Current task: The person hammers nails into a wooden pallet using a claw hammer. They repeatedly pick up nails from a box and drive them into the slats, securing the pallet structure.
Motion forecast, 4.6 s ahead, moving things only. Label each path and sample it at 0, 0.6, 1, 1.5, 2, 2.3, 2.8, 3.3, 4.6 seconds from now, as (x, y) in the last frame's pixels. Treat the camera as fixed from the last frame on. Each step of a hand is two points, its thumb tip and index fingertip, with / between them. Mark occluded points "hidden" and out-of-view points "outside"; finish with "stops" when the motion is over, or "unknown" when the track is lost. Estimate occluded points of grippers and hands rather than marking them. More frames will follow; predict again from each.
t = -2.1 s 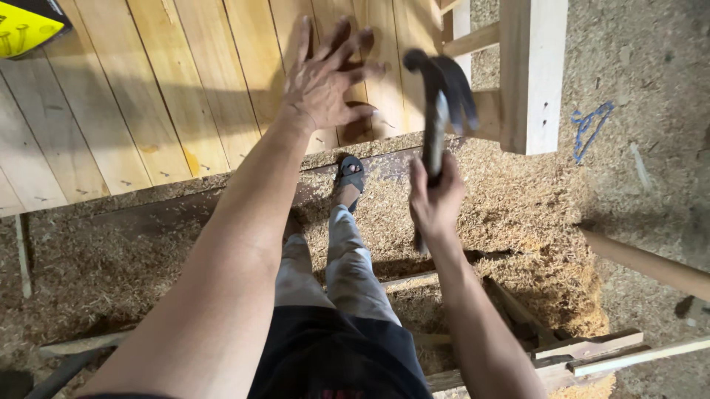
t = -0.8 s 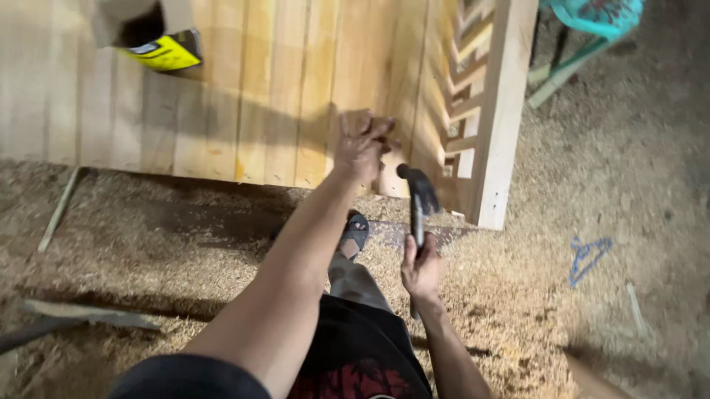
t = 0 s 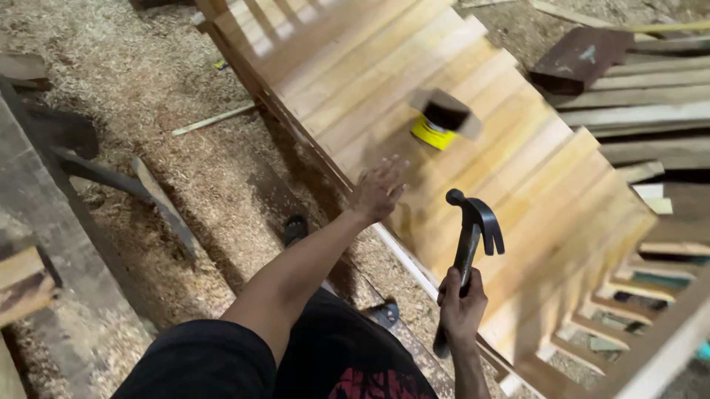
claw hammer with wooden handle: (466, 253) (420, 209) (430, 207) (426, 202) (426, 202) (426, 202) (426, 206) (427, 198) (400, 159)
open yellow cardboard nail box: (440, 120) (440, 120) (440, 120) (440, 120) (463, 141) (481, 156) stops
left hand: (405, 186)/(408, 160) (367, 160)/(376, 139) (359, 165)/(377, 137) (351, 168)/(367, 132) (352, 175)/(363, 139) (350, 169)/(356, 138) (417, 183)/(414, 153) (399, 183)/(387, 158) (297, 135)/(313, 156)
right hand: (452, 269)/(451, 279) (408, 224)/(411, 235) (423, 223)/(443, 219) (440, 166)/(469, 141) (449, 164)/(455, 165) (465, 182)/(469, 171) (439, 238)/(449, 221) (444, 243)/(446, 220) (411, 187)/(416, 170)

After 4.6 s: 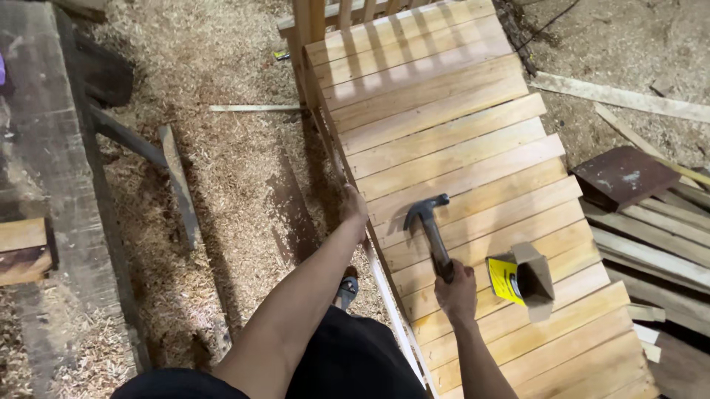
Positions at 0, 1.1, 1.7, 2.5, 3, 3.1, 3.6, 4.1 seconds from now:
claw hammer with wooden handle: (437, 244) (410, 250) (404, 274) (402, 282) (372, 274) (370, 267) (382, 262) (398, 255)
left hand: (346, 183)/(351, 202) (401, 212)/(433, 200) (392, 219)/(434, 221) (386, 233)/(433, 225) (378, 236)/(434, 230) (380, 238)/(437, 229) (396, 240)/(429, 239) (396, 246)/(427, 244)
right hand: (439, 275)/(448, 260) (379, 263)/(388, 268) (374, 280)/(379, 284) (374, 276)/(380, 290) (344, 285)/(358, 295) (342, 279)/(359, 287) (352, 289)/(371, 289) (384, 279)/(387, 277)

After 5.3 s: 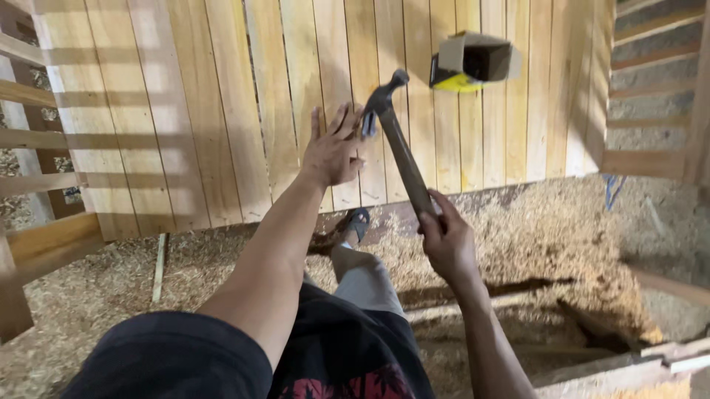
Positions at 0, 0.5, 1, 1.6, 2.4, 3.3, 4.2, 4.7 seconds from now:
claw hammer with wooden handle: (406, 161) (406, 86) (405, 79) (403, 87) (403, 87) (404, 88) (416, 177) (434, 123)
left hand: (362, 164)/(371, 125) (351, 150)/(342, 122) (363, 195)/(350, 196) (367, 198)/(351, 201) (367, 194)/(351, 203) (362, 193)/(348, 198) (351, 196)/(347, 197) (392, 192)/(375, 196)
right hand: (425, 217)/(432, 192) (430, 131)/(432, 106) (413, 121)/(405, 106) (373, 159)/(350, 143) (365, 161)/(345, 141) (410, 112)/(401, 64) (418, 182)/(417, 174) (437, 133)/(439, 110)

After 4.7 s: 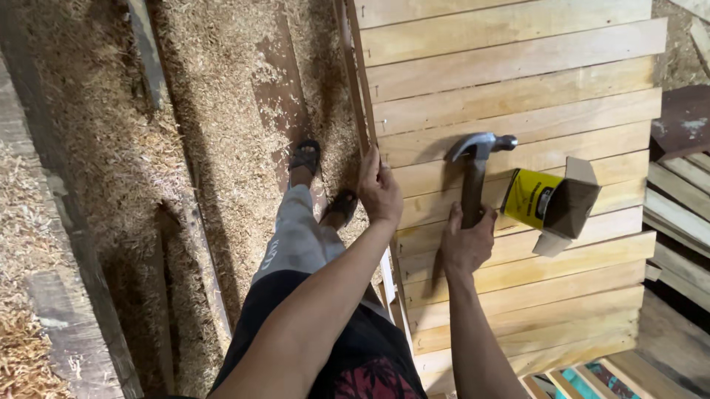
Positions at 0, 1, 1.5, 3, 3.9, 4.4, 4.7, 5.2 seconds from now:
claw hammer with wooden handle: (473, 194) (460, 188) (448, 197) (357, 186) (389, 178) stops
left hand: (382, 163)/(374, 144) (394, 157)/(376, 147) (395, 164)/(379, 147) (385, 160)/(392, 151) (397, 166)/(386, 153) stops
right hand: (455, 205)/(480, 204) (443, 200)/(471, 185) (451, 193)/(450, 158) (343, 200)/(354, 186) (365, 164)/(376, 178) stops

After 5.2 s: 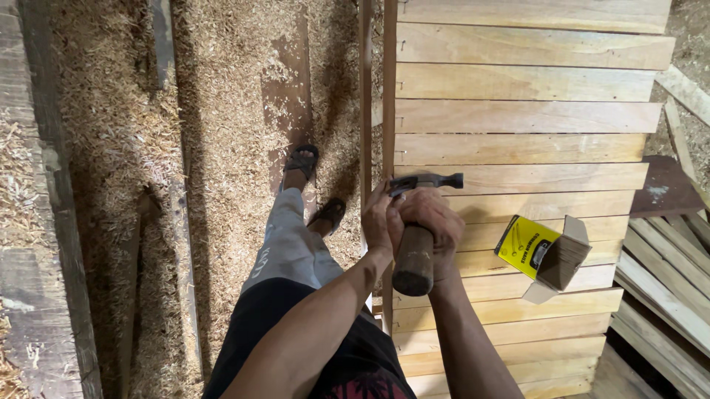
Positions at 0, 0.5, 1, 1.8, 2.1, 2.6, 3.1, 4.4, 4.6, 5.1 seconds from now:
claw hammer with wooden handle: (418, 224) (416, 224) (408, 235) (480, 261) (479, 256) (454, 226) (454, 223) (454, 226) (449, 240) (450, 264)
left hand: (400, 195)/(395, 184) (391, 194)/(399, 187) (381, 194)/(400, 189) (397, 186)/(391, 177) (401, 186)/(397, 184) (398, 187)/(393, 181) (399, 187)/(390, 178) (394, 177)/(389, 174) (395, 169)/(388, 166) (395, 169)/(388, 176)
right hand: (390, 204)/(398, 218) (384, 209)/(393, 217) (368, 229)/(381, 233) (487, 273)/(484, 265) (465, 284)/(486, 249) (453, 227)/(447, 226) (453, 225)/(458, 198) (439, 260)/(446, 248) (437, 267)/(450, 256) (444, 276)/(464, 263)

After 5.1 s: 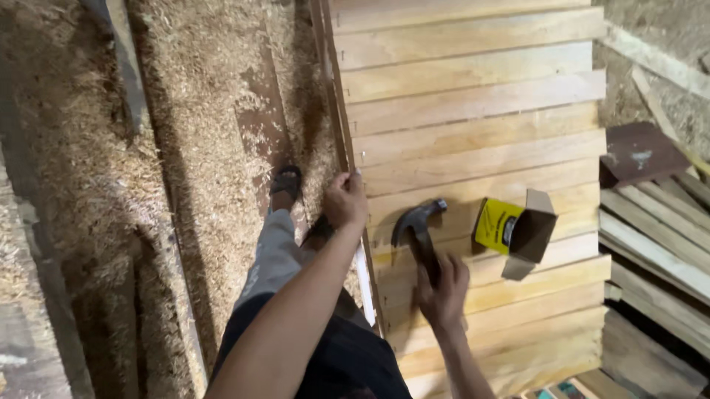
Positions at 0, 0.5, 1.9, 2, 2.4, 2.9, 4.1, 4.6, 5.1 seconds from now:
claw hammer with wooden handle: (426, 255) (422, 248) (384, 205) (392, 201) (436, 228) (437, 262) (402, 245) (358, 254) (372, 258)
left hand: (359, 172)/(355, 180) (359, 182)/(352, 176) (351, 144)/(347, 142) (349, 143)/(346, 142) (351, 171)/(351, 165) (367, 217)/(364, 195) (376, 227)/(370, 208) (376, 225)/(375, 212) (378, 220)/(369, 203)
right hand: (422, 268)/(439, 251) (410, 247)/(436, 227) (382, 206)/(380, 214) (386, 202)/(382, 212) (425, 234)/(434, 242) (428, 255)/(437, 244) (385, 250)/(400, 234) (352, 261)/(355, 237) (343, 278)/(357, 280)

